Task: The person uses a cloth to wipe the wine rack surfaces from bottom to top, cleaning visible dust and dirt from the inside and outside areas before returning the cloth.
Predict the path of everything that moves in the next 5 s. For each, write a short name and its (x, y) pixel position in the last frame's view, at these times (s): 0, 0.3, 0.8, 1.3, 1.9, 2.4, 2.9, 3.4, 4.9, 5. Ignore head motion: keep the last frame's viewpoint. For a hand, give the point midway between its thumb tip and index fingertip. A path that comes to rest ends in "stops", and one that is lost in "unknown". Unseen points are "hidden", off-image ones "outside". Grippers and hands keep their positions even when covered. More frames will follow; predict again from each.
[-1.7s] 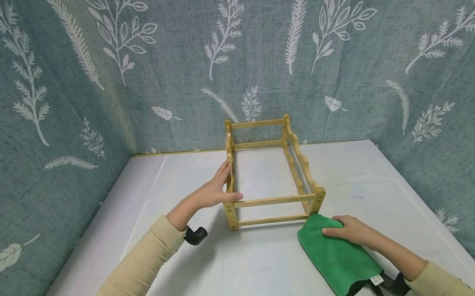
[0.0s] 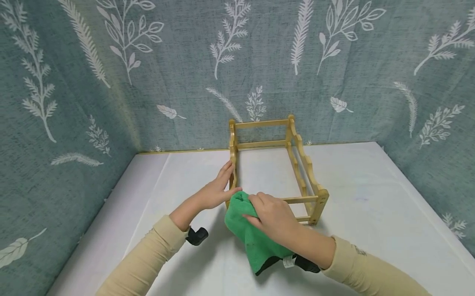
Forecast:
green cleaning cloth: (254, 235) (287, 230) (313, 232) (249, 235) (257, 258) (250, 246) (254, 254) (310, 231) (355, 164) (337, 155)
wooden wine rack: (271, 174) (271, 174) (271, 173) (271, 175) (271, 174) (271, 174) (272, 174) (271, 174) (276, 192) (276, 192)
right hand: (243, 208) (273, 204) (296, 208) (232, 215) (234, 228) (229, 220) (234, 223) (299, 199) (350, 130) (331, 122)

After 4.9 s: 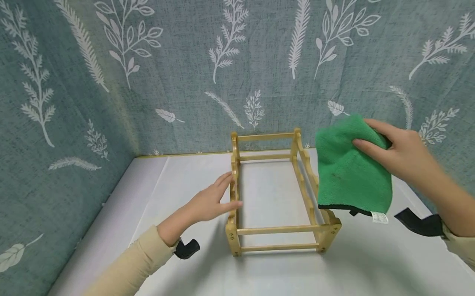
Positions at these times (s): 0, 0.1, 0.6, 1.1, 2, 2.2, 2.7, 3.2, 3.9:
green cleaning cloth: (353, 167) (335, 158) (279, 161) (256, 179) (274, 179) (273, 179) (248, 180) (272, 177) (246, 155)
left hand: (232, 185) (231, 173) (238, 162) stops
right hand: (347, 133) (329, 126) (269, 137) (247, 159) (274, 156) (275, 157) (240, 158) (278, 156) (245, 136)

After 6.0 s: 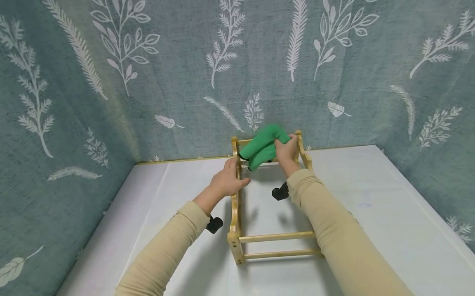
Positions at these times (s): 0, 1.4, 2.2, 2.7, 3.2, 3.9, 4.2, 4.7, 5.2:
green cleaning cloth: (263, 146) (380, 149) (387, 169) (388, 170) (392, 173) (394, 175) (396, 176) (397, 180) (397, 182)
wooden wine rack: (276, 200) (277, 199) (277, 198) (272, 195) (268, 192) (268, 192) (271, 185) (281, 176) (284, 171)
left hand: (238, 167) (250, 205) (281, 233) (253, 223) (225, 199) (261, 235) (250, 226) (230, 199) (229, 186)
right hand: (276, 137) (400, 135) (410, 163) (409, 161) (413, 163) (415, 166) (420, 168) (418, 171) (418, 173)

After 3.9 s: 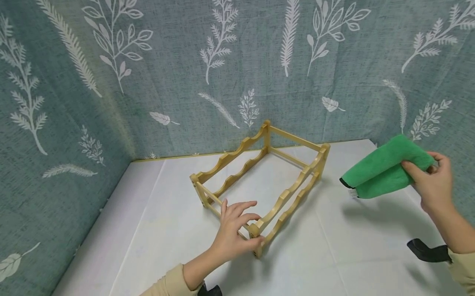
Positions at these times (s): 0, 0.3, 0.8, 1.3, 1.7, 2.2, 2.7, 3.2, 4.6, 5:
green cleaning cloth: (386, 169) (389, 170) (389, 173) (389, 175) (346, 188) (247, 230) (244, 231) (273, 229) (232, 225) (239, 221)
wooden wine rack: (262, 187) (265, 179) (275, 171) (278, 166) (278, 165) (278, 166) (278, 165) hidden hidden (277, 164)
left hand: (255, 229) (244, 220) (225, 195) (224, 182) (226, 163) (224, 157) (223, 159) unknown
right hand: (407, 160) (411, 162) (410, 165) (409, 166) (355, 171) (232, 204) (228, 204) (263, 201) (237, 197) (248, 197)

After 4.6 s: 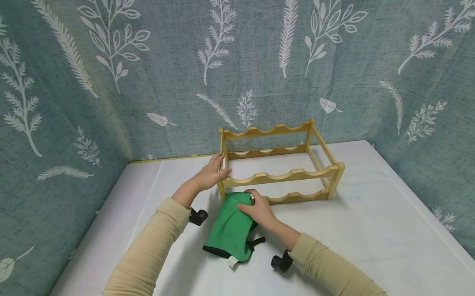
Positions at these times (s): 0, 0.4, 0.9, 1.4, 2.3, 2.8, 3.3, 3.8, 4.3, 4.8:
green cleaning cloth: (231, 226) (237, 222) (274, 216) (319, 215) (348, 189) (337, 214) (336, 193) (280, 199) (224, 204) (284, 196)
right hand: (235, 198) (246, 199) (284, 197) (329, 199) (350, 166) (338, 190) (342, 171) (284, 181) (228, 187) (293, 178)

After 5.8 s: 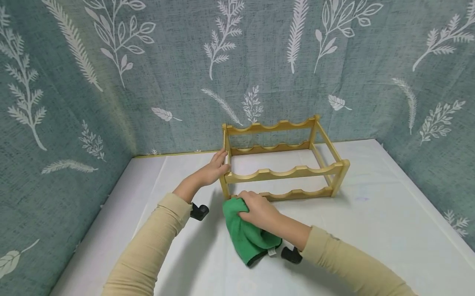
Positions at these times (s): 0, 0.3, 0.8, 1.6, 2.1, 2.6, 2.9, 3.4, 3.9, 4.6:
green cleaning cloth: (246, 233) (239, 230) (233, 206) (341, 193) (365, 154) (341, 147) (302, 162) (270, 185) (245, 191) (244, 192)
wooden wine rack: (280, 162) (280, 162) (280, 161) (280, 163) (283, 179) (286, 192) stops
left hand: (223, 157) (223, 157) (224, 157) (223, 160) (221, 176) (219, 189) (222, 169) (226, 165) stops
right hand: (233, 206) (227, 202) (236, 181) (348, 170) (380, 125) (347, 118) (299, 135) (253, 167) (234, 170) (236, 181)

